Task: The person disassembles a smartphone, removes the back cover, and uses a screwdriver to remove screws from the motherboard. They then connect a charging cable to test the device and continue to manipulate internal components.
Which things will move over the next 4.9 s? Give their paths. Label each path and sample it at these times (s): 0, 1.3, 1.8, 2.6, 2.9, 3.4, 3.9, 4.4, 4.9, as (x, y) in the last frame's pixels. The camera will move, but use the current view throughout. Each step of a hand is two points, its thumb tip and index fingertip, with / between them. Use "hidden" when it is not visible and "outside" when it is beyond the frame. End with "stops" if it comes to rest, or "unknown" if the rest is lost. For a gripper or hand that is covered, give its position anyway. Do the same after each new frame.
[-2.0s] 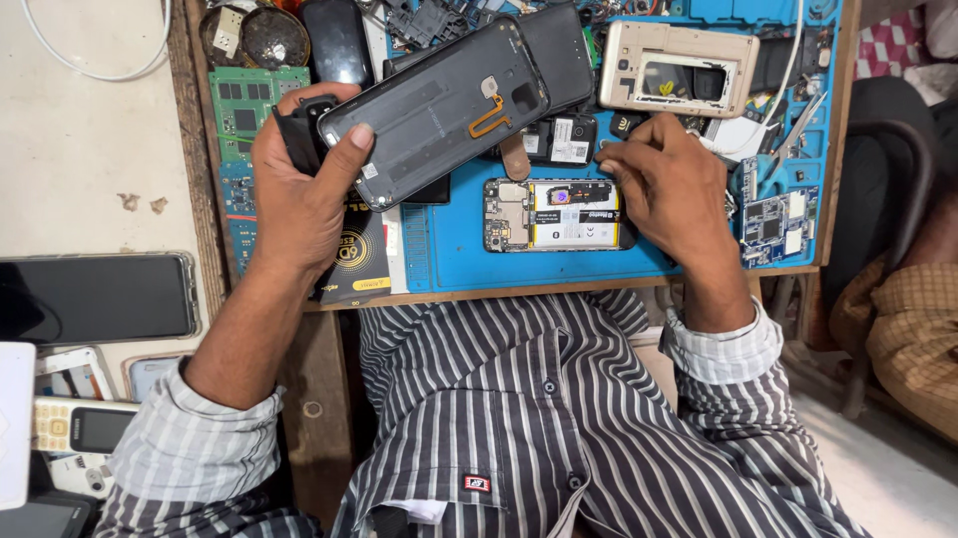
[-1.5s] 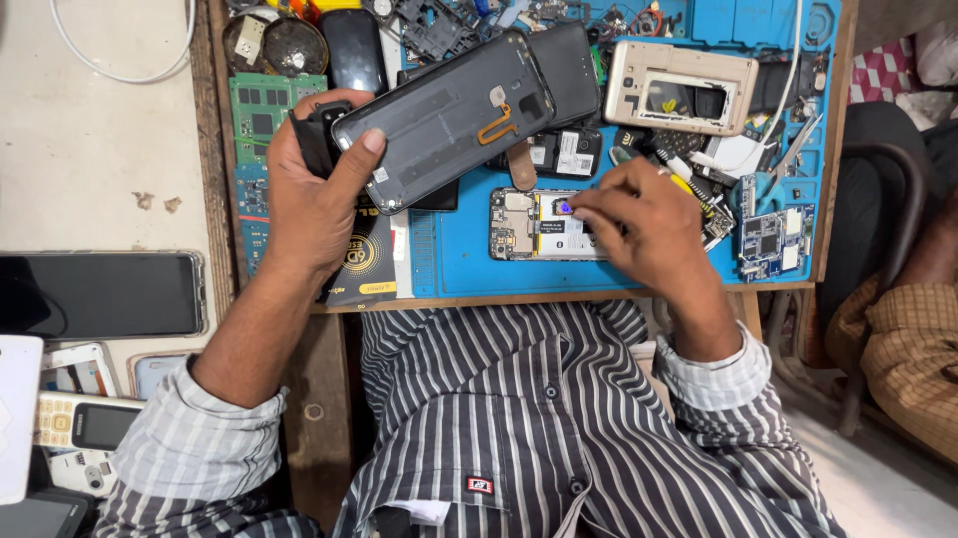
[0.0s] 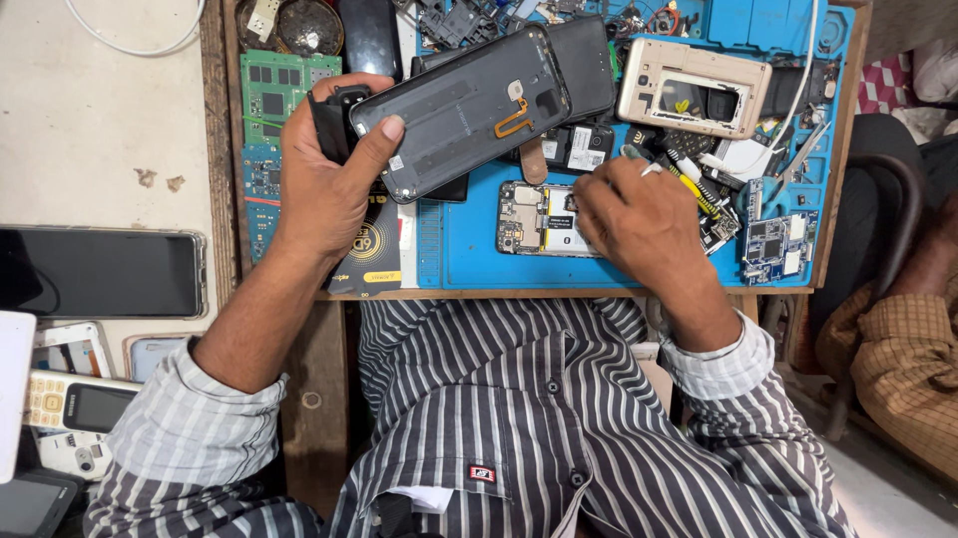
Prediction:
dark gray phone back cover: (460, 111) (455, 118) (458, 115) (458, 112) (467, 114) (480, 109) (463, 111) (469, 111) (470, 112)
small black camera lens bracket: (573, 202) (572, 218) (584, 223) (584, 223) (584, 223) (584, 223) (572, 230) (600, 217) (475, 278)
black plastic motherboard cover: (335, 123) (334, 126) (337, 119) (342, 122) (350, 122) (358, 128) (345, 134) stops
left hand: (401, 124)/(388, 94) (397, 127)/(385, 97) (399, 122)/(386, 91) (398, 118)/(390, 90) (403, 122)/(400, 94) (415, 132)/(407, 102) (402, 134)/(396, 99) stops
right hand: (582, 206)/(586, 195) (581, 202)/(589, 197) (624, 203)/(631, 198) (583, 285)/(577, 275) (635, 177)/(640, 168) (610, 225)/(617, 208) (591, 231)/(595, 218) (626, 213)/(628, 210) (500, 278)/(501, 269)

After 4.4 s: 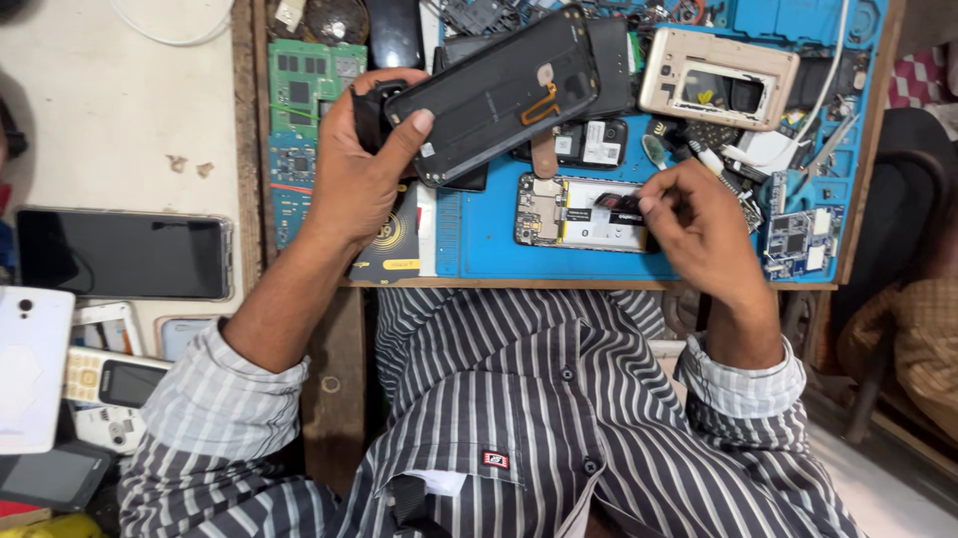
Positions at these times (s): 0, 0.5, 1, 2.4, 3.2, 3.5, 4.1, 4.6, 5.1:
dark gray phone back cover: (491, 94) (492, 96) (491, 97) (495, 102) (532, 114) (530, 122) (520, 114) (533, 118) (511, 109)
small black camera lens bracket: (621, 205) (494, 264) (487, 250) stops
black plastic motherboard cover: (374, 115) (374, 118) (375, 113) (384, 115) (429, 140) (429, 146) (414, 139) (430, 151) (412, 143)
left hand: (430, 114)/(424, 83) (431, 117)/(421, 85) (430, 116)/(424, 86) (442, 119)/(434, 87) (475, 149)/(471, 113) (479, 150)/(473, 114) (464, 144)/(458, 110) (476, 158)/(472, 114) (460, 145)/(451, 104)
right hand: (648, 200)/(650, 197) (519, 264)/(520, 255) (616, 215)/(618, 204) (665, 160)/(659, 148) (481, 211)/(482, 189) (495, 206)/(496, 187) (640, 171)/(646, 159) (482, 225)/(480, 202) (534, 215)/(540, 202)

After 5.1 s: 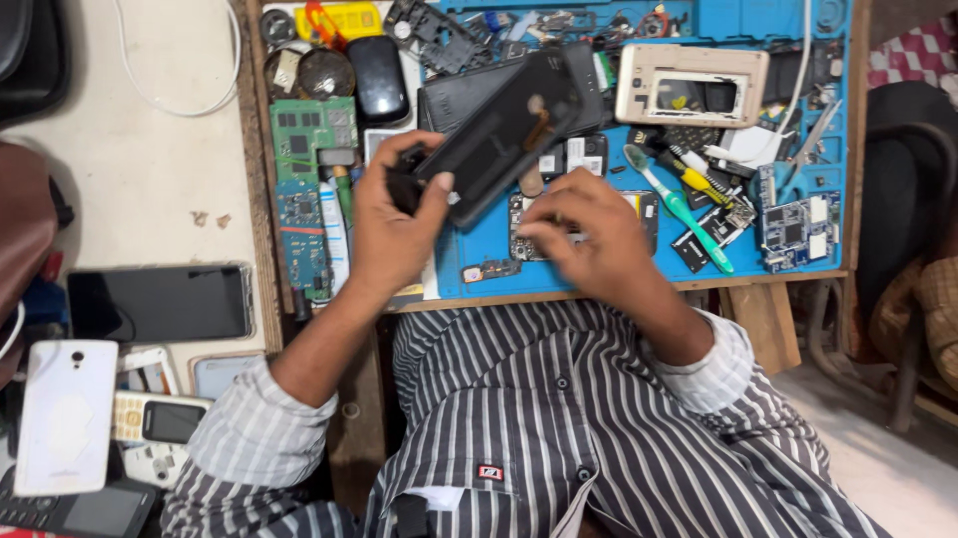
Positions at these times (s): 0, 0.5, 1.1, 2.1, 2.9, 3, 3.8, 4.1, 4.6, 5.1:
dark gray phone back cover: (497, 138) (514, 118) (521, 127) (569, 133) stops
opened smartphone with exposed battery: (629, 221) (629, 221) (629, 221) (629, 221) (644, 252) (639, 253) (602, 278) (608, 281) (667, 248) (651, 138)
black plastic motherboard cover: (406, 179) (405, 141) (401, 160) hidden (428, 158) stops
white charging cable: (802, 75) (802, 75) (802, 75) (802, 75) (802, 75) (802, 75) (802, 75) (802, 75) (870, 58) (842, 81)
left hand: (449, 176)/(437, 141) (450, 141)/(423, 97) (430, 166)/(413, 112) (459, 202)/(441, 147) (630, 270)/(654, 189) (628, 272)/(648, 191) (584, 290)/(645, 252) (576, 307)/(657, 275) (658, 257)/(731, 215) (632, 162)/(715, 95)
right hand: (526, 233)/(530, 220) (661, 178)/(668, 164) (697, 181)/(717, 160) (646, 272)/(666, 198) (622, 305)/(689, 200) (619, 309)/(683, 201) (626, 304)/(636, 275) (771, 180)/(774, 159) (875, 140)/(878, 137) (728, 215)/(754, 205)

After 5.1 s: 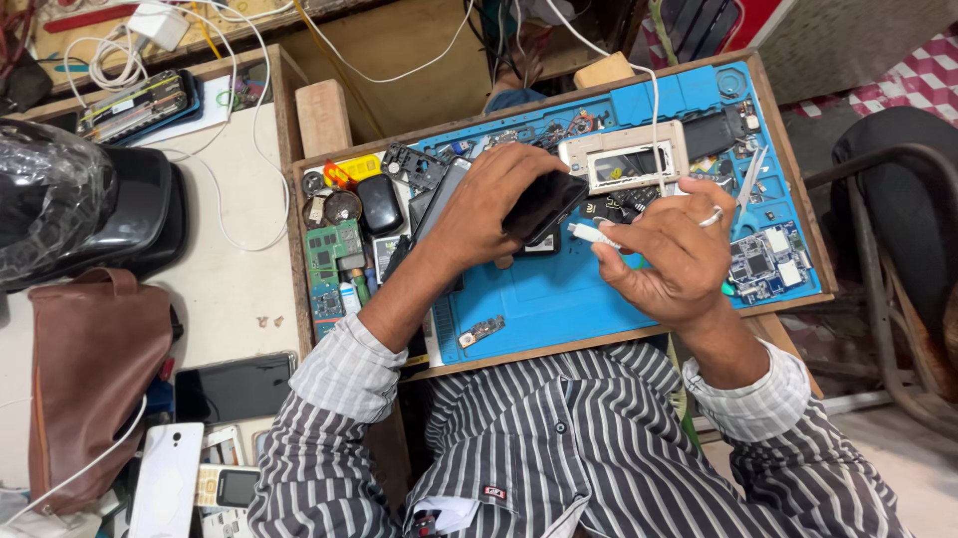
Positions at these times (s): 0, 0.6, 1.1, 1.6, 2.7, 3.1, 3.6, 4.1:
opened smartphone with exposed battery: (536, 206) (533, 206) (516, 200) (501, 199) (501, 207) (528, 228) (551, 221) (539, 228)
white charging cable: (656, 138) (653, 140) (652, 138) (626, 143) (632, 143) (631, 138) (611, 144) (611, 144)
left hand: (535, 227)/(558, 168) (536, 225)/(554, 165) (518, 190)/(537, 155) (508, 195)/(521, 163) (503, 206)/(523, 170) (552, 230)/(560, 204) (484, 235)/(508, 174) (475, 253)/(474, 182)
right hand: (592, 241)/(606, 228) (587, 240)/(602, 227) (588, 241)/(603, 231) (587, 269)/(613, 234) (598, 268)/(609, 258) (544, 300)/(579, 216) (563, 283)/(609, 218) (555, 286)/(598, 222)

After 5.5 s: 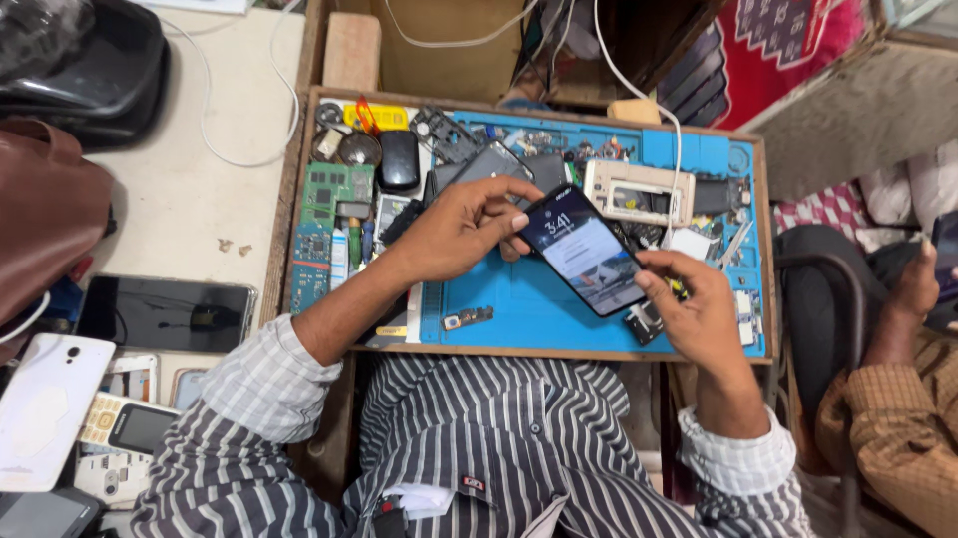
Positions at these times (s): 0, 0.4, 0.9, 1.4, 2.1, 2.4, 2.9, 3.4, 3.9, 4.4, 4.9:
dark gray phone back cover: (488, 170) (488, 170) (488, 170) (488, 170) (488, 170) (488, 170) (488, 170) (488, 170) (505, 185) (451, 155) (399, 171)
opened smartphone with exposed battery: (581, 250) (580, 249) (575, 246) (554, 302) (554, 281) stops
small black camera lens bracket: (467, 317) (467, 317) (467, 317) (467, 317) (448, 298) (435, 295) (450, 296) (445, 296) stops
left hand: (521, 220)/(539, 201) (522, 219)/(539, 202) (515, 221)/(534, 204) (473, 326)/(467, 296) (447, 305)/(443, 283) (436, 303)/(435, 276) (440, 310)/(444, 288) (484, 266)/(471, 190) (490, 243)/(483, 159) (427, 194)/(429, 154) (404, 206)/(385, 141)
right hand: (638, 277)/(638, 259) (638, 272)/(630, 256) (618, 288)/(618, 267) (600, 316)/(598, 311) (575, 321)/(569, 303) (581, 325)/(578, 308) (576, 263)/(583, 234) (615, 263)/(624, 230) outside (660, 252)/(664, 236) (547, 287)/(553, 271)

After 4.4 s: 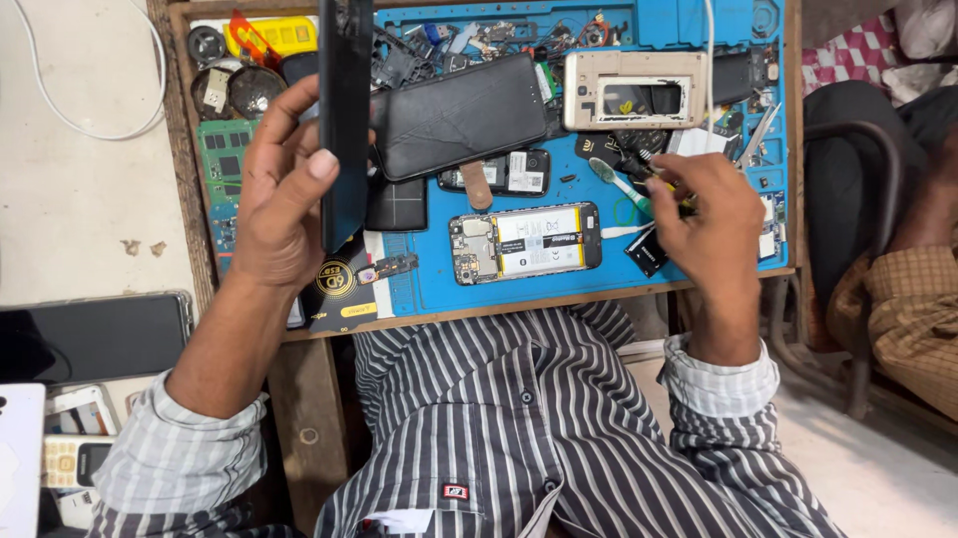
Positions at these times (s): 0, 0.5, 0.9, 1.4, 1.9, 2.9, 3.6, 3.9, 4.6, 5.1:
dark gray phone back cover: (346, 112) (273, 147) (192, 144) (219, 151) (376, 134) (371, 145) stops
black plastic motherboard cover: hidden hidden hidden (358, 214) (628, 216) (694, 203) (696, 189) (579, 223) (463, 258) (465, 254)
left hand: (330, 165)/(328, 89) (302, 187)/(258, 75) (236, 173)/(157, 57) (230, 169)/(180, 67) (396, 199)/(322, 74) (488, 296)/(498, 232) (489, 288)/(494, 243) (472, 299)/(487, 231) (453, 295)/(457, 222) (458, 277)/(457, 228)
right hand: (654, 180)/(660, 160) (515, 245)/(521, 227) (406, 281)/(395, 261) (424, 189)/(415, 179) (645, 210)/(655, 185) (705, 206)/(722, 174) (699, 200)/(740, 152) (583, 255)/(600, 178) (479, 263)/(475, 229) (488, 251)/(489, 229)

